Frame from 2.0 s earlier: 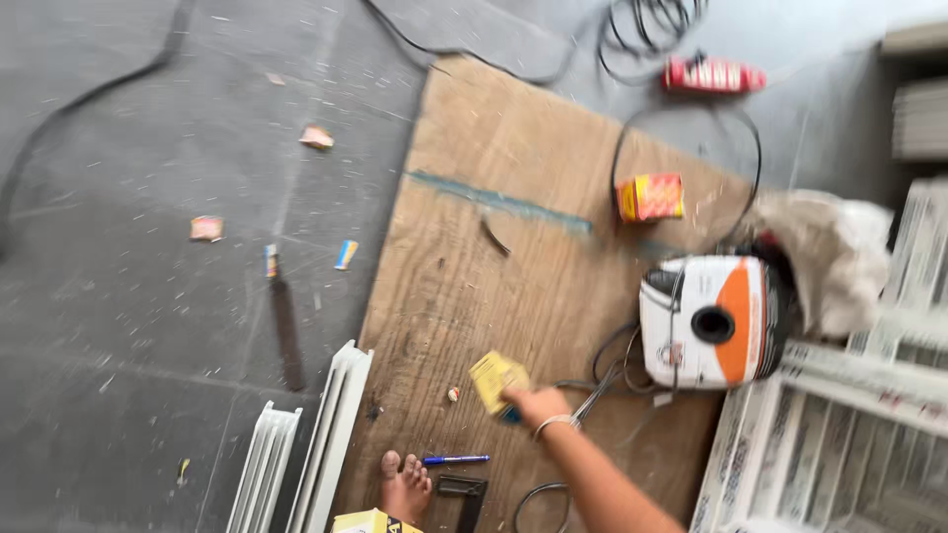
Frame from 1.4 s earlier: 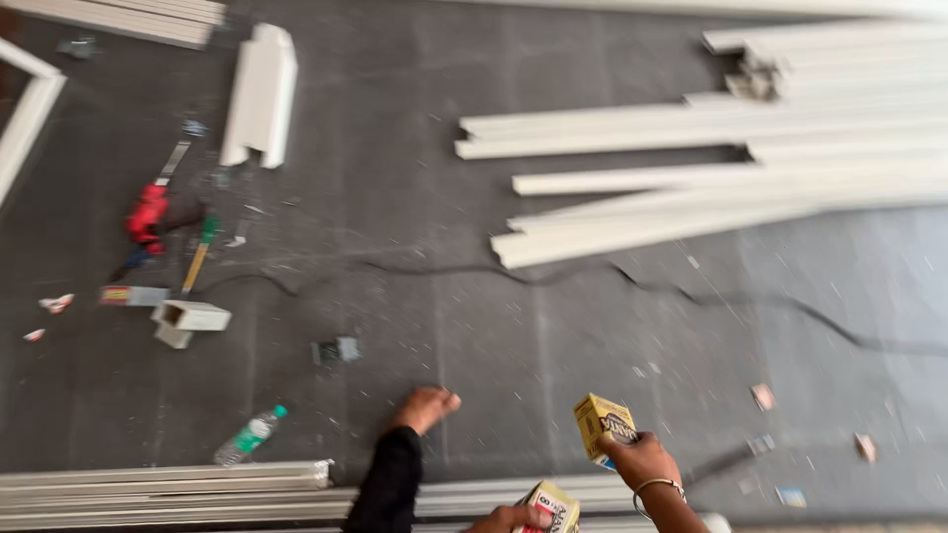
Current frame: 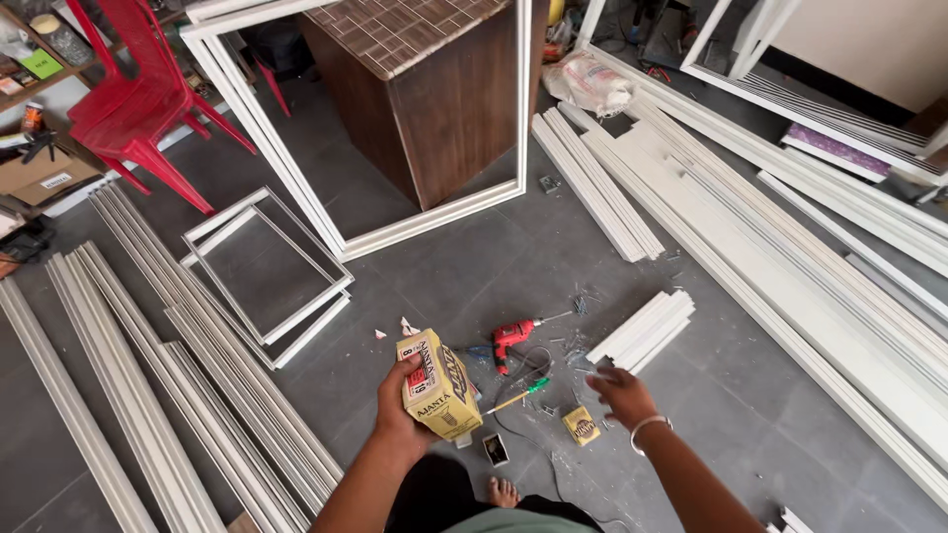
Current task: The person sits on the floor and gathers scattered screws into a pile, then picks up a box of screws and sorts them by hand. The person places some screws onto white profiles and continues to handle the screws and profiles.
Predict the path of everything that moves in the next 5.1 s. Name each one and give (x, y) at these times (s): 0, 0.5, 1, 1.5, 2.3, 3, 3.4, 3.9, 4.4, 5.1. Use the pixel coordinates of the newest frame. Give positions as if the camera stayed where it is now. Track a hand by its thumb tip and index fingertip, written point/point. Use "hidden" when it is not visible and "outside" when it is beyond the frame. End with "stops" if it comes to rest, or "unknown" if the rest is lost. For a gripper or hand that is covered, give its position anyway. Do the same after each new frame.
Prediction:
yellow screw box with red and white label: (438, 385) (444, 244) (556, 207) (594, 235) (590, 303) (559, 312) (559, 306) (557, 303) (556, 300) (554, 309)
left hand: (413, 358)/(440, 354) (446, 221)/(453, 228) (565, 191)/(571, 189) (599, 224)/(599, 229) (601, 293)/(602, 311) (563, 309)/(574, 317) (557, 302)/(570, 316) (561, 306)/(576, 310) (572, 302)/(577, 312) (572, 319)/(571, 318)
right hand: (578, 369)/(588, 362) (460, 214)/(472, 228) (562, 193)/(566, 207) (595, 227)/(598, 238) (593, 303)/(594, 306) (556, 309)/(575, 320) (549, 300)/(568, 312) (562, 319)/(571, 320) (553, 299)/(561, 301) (547, 312)/(561, 309)

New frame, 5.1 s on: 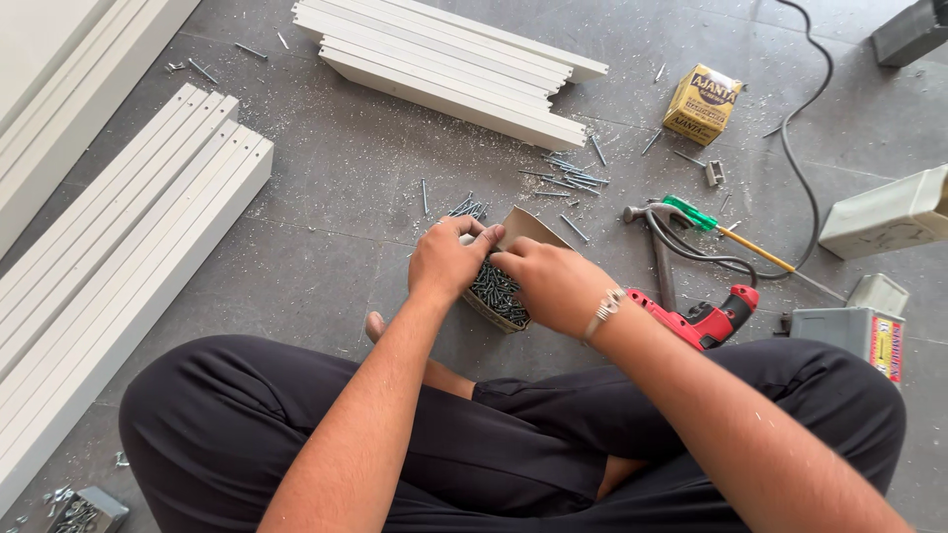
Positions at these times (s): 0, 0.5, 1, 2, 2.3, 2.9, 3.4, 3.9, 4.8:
handful of silver screws: hidden hidden hidden (588, 184) (558, 185) (590, 203) (539, 226) (559, 199) (558, 192)
left hand: (501, 230)/(485, 241) (502, 225)/(495, 227) (450, 184)/(450, 176) (503, 216)/(507, 211) (482, 202)/(504, 221) (480, 175)/(528, 198) (481, 194)/(529, 188) (485, 202)/(526, 190) (460, 192)/(495, 173)
right hand: (523, 293)/(495, 266) (512, 294)/(487, 270) (507, 281)/(478, 266) (601, 165)/(585, 166) (554, 151)/(549, 161) (582, 187)/(553, 180) (527, 204)/(502, 211) (563, 173)/(533, 173) (560, 153)/(535, 156)

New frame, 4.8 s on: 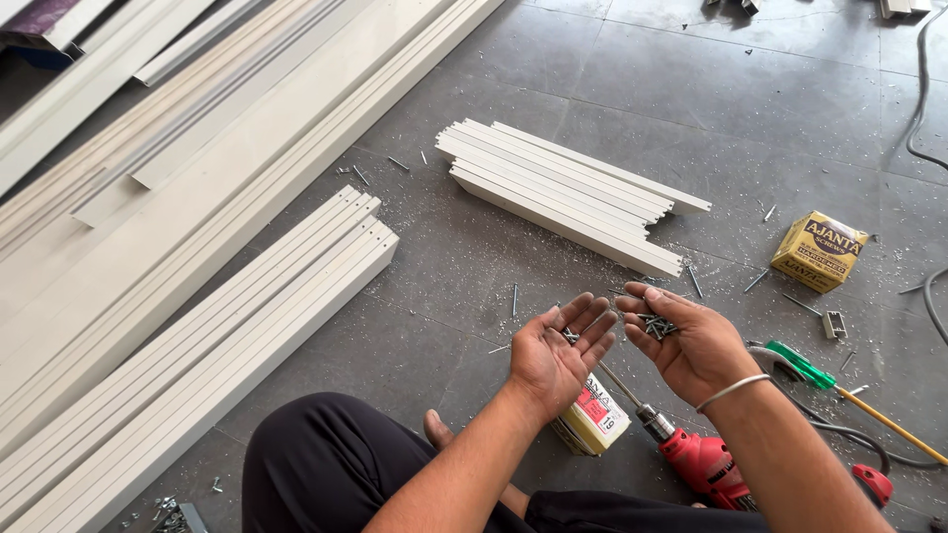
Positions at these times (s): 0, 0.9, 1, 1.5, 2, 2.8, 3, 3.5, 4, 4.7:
handful of silver screws: (652, 326) (650, 328) (642, 329) (581, 342) (618, 339) (583, 342) stops
left hand: (553, 310)/(590, 297) (554, 312)/(589, 303) (555, 313)/(592, 303) (560, 315)/(600, 308) stops
right hand: (657, 290)/(631, 287) (657, 306)/(630, 297) (645, 306)/(618, 299) (612, 330)/(593, 324) (635, 317)/(609, 310) (646, 309)/(631, 291) (658, 310)/(636, 293) (640, 317)/(619, 299) (620, 325)/(601, 315) (656, 312)/(621, 295)

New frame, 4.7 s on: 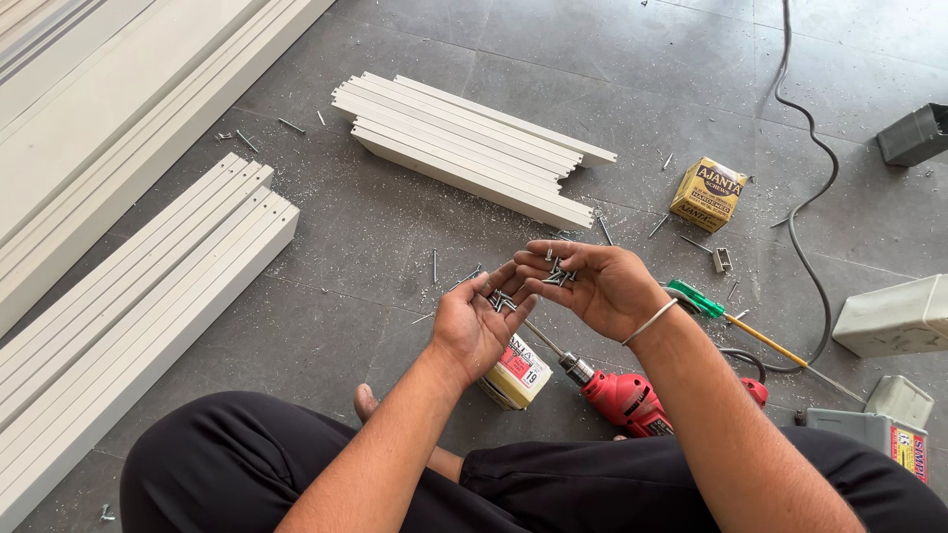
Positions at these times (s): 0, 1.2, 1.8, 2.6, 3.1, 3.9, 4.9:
handful of silver screws: (505, 301) (506, 303) (505, 300) (502, 303) (503, 302) (506, 301) (481, 289)
left hand: (480, 276)/(518, 266) (484, 274)/(516, 271) (485, 275)/(523, 268) (485, 274)/(514, 271) (486, 275)/(520, 269) (491, 277)/(521, 271) (466, 260)/(480, 259)
right hand: (565, 261)/(532, 247) (529, 284)/(508, 271) (565, 256)/(533, 249) (540, 271)/(514, 259) (545, 269)/(524, 254) (535, 261)/(520, 256) (590, 247)/(559, 233)

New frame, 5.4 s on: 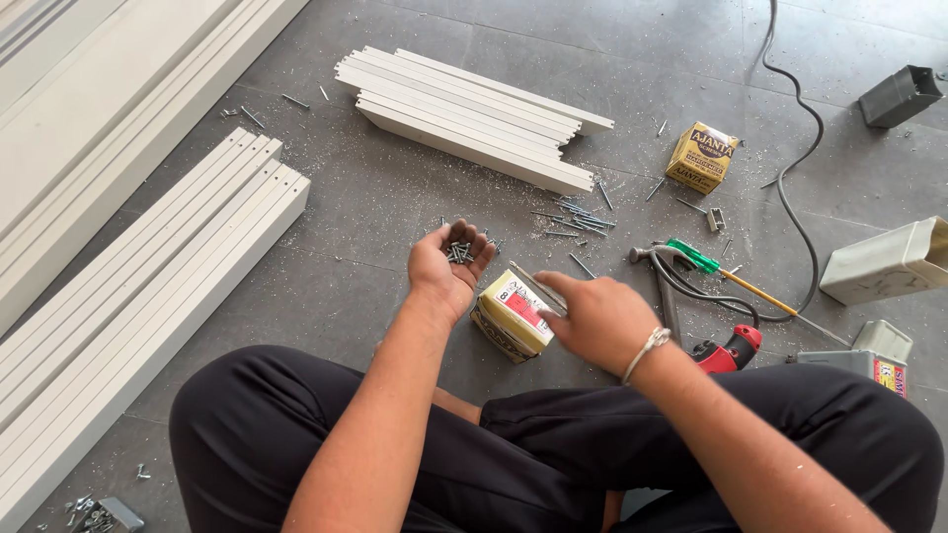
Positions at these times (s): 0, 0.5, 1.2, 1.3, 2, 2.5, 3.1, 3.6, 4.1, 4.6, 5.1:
yellow screw box with red and white label: (514, 317) (515, 313) (514, 311) (515, 310) (520, 308) (522, 315) (522, 315) (522, 315) (518, 308) (511, 307) (501, 295)
handful of silver screws: (459, 252) (469, 266) (474, 270) (475, 271) (481, 276) (480, 276) (531, 278) (576, 270) (573, 272) (573, 274) (520, 233)
left hand: (447, 228)/(460, 226) (462, 233)/(472, 243) (509, 272)/(510, 274) (512, 272)/(511, 267) (483, 248)/(506, 255) (472, 248)/(496, 248) (516, 250)/(553, 228) (514, 262)/(510, 234) (486, 258)/(481, 232) (483, 261)/(476, 244) (191, 257)/(144, 232)
right hand: (545, 322)/(539, 279) (532, 330)/(554, 305) (525, 306)/(531, 305) (519, 317)/(540, 315) (551, 271)/(541, 274) (532, 236)/(504, 227) (535, 245)/(507, 236) (585, 236)/(571, 240) (595, 240)/(572, 239) (589, 245)/(570, 243) (535, 196)/(514, 195)

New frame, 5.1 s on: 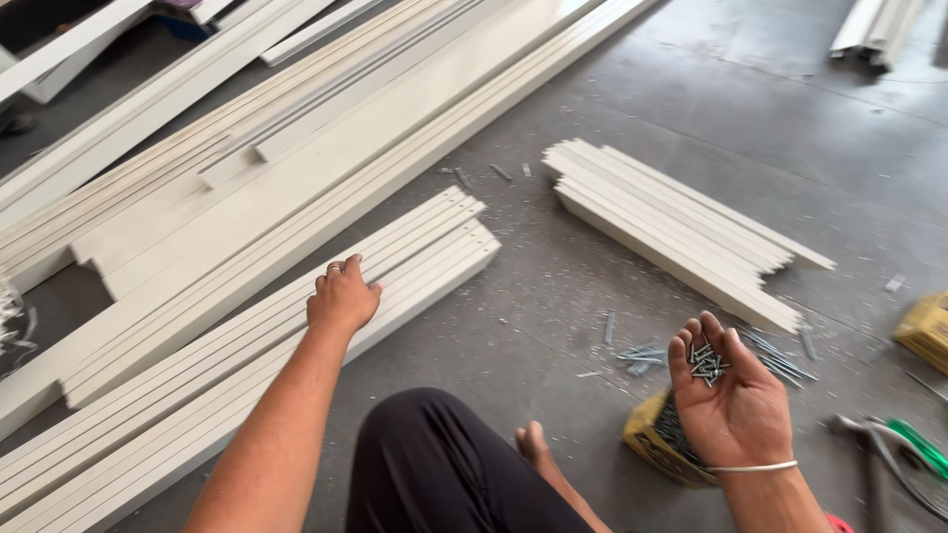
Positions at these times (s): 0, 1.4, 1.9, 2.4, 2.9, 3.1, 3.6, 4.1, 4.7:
handful of silver screws: (707, 364) (353, 275) (436, 242) (368, 264) (370, 265) (368, 264) (408, 322) (811, 344) hidden
left hand: (381, 285)/(355, 255) (324, 312)/(312, 297) (316, 315)/(315, 301) (314, 316)/(305, 296) (318, 309)/(277, 278) (317, 306)/(276, 274) (338, 303)/(308, 263) (544, 282)/(521, 225) (668, 366)/(658, 353)
right hand: (736, 331)/(709, 322) (367, 246)/(339, 244) (452, 219)/(427, 208) (385, 237)/(353, 235) (386, 234)/(354, 232) (385, 234)/(353, 231) (421, 289)/(397, 292) (840, 305)/(818, 303) (676, 425)/(659, 408)

